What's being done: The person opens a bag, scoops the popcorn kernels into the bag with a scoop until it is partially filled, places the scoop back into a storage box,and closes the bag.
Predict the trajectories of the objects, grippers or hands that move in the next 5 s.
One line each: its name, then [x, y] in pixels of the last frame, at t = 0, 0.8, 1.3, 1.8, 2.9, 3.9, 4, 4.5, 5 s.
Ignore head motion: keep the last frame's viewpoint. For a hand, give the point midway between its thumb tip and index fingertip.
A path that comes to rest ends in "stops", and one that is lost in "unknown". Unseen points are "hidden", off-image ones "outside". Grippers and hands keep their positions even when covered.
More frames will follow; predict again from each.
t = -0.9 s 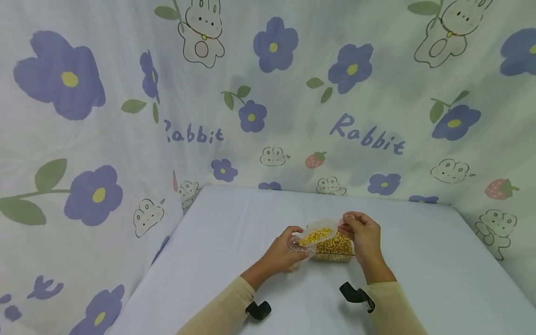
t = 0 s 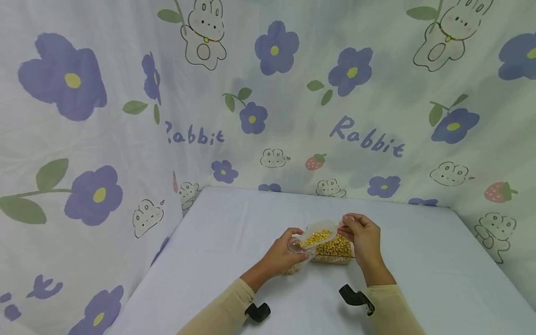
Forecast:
translucent plastic scoop: [320, 234] [321, 234] [320, 234] [321, 233] [324, 232] [333, 231] [333, 232] [338, 239] [334, 241]
left hand: [299, 245] [299, 246] [299, 247] [299, 247] [301, 246] [291, 235] [292, 235] stops
right hand: [337, 218] [338, 217] [337, 217] [339, 217] [345, 215] [349, 220] [348, 221] [349, 224] [345, 227]

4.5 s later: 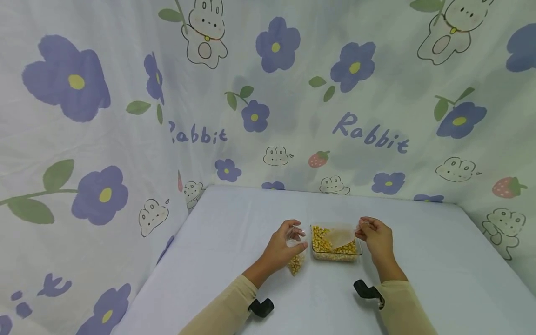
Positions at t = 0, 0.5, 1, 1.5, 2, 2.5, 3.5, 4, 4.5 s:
translucent plastic scoop: [342, 236] [338, 239] [339, 237] [340, 235] [338, 231] [336, 229] [327, 233] stops
left hand: [296, 235] [297, 236] [298, 237] [299, 238] [302, 243] stops
right hand: [353, 221] [349, 224] [355, 225] [357, 224] [359, 218] [356, 214] [343, 215] stops

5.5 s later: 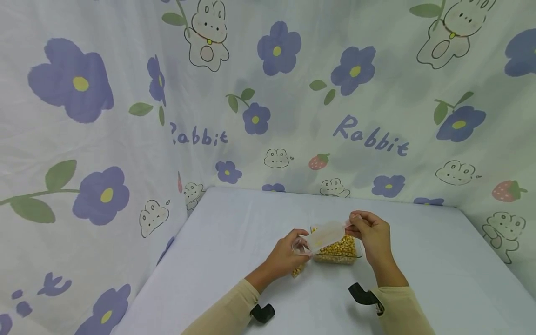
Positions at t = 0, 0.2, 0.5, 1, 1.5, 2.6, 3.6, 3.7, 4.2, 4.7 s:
translucent plastic scoop: [327, 235] [327, 235] [331, 231] [361, 228] [359, 228] [346, 231] [340, 235] [340, 234] [339, 231] [338, 229]
left hand: [303, 247] [303, 246] [300, 242] [294, 235] [296, 236] [297, 238] [298, 240] stops
right hand: [344, 215] [345, 215] [351, 214] [376, 210] [373, 211] [361, 222] [358, 227] [358, 228] [359, 224] [359, 217]

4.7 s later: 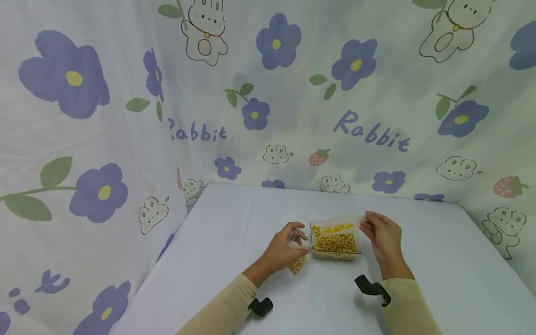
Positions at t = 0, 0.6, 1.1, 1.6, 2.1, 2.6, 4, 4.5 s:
translucent plastic scoop: [338, 226] [326, 229] [320, 229] stops
right hand: [359, 214] [345, 213] [338, 214] stops

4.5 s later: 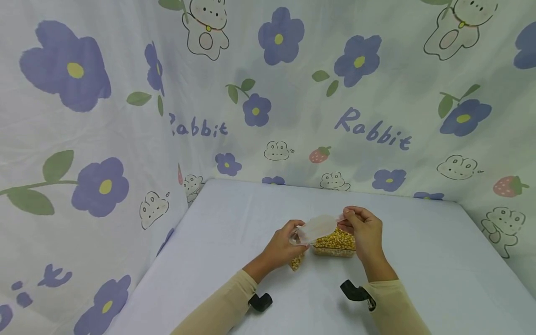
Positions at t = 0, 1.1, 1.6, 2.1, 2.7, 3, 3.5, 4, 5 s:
translucent plastic scoop: [319, 228] [356, 228] [350, 228] [345, 230] [343, 234] [338, 234] [338, 233] [341, 229] [340, 223]
left hand: [300, 237] [293, 227] [291, 226] [292, 227] [293, 228] [293, 228] [294, 228] [294, 229] [298, 235]
right hand: [338, 210] [374, 210] [368, 212] [361, 218] [357, 222] [351, 221] [352, 222] [356, 222] [359, 211]

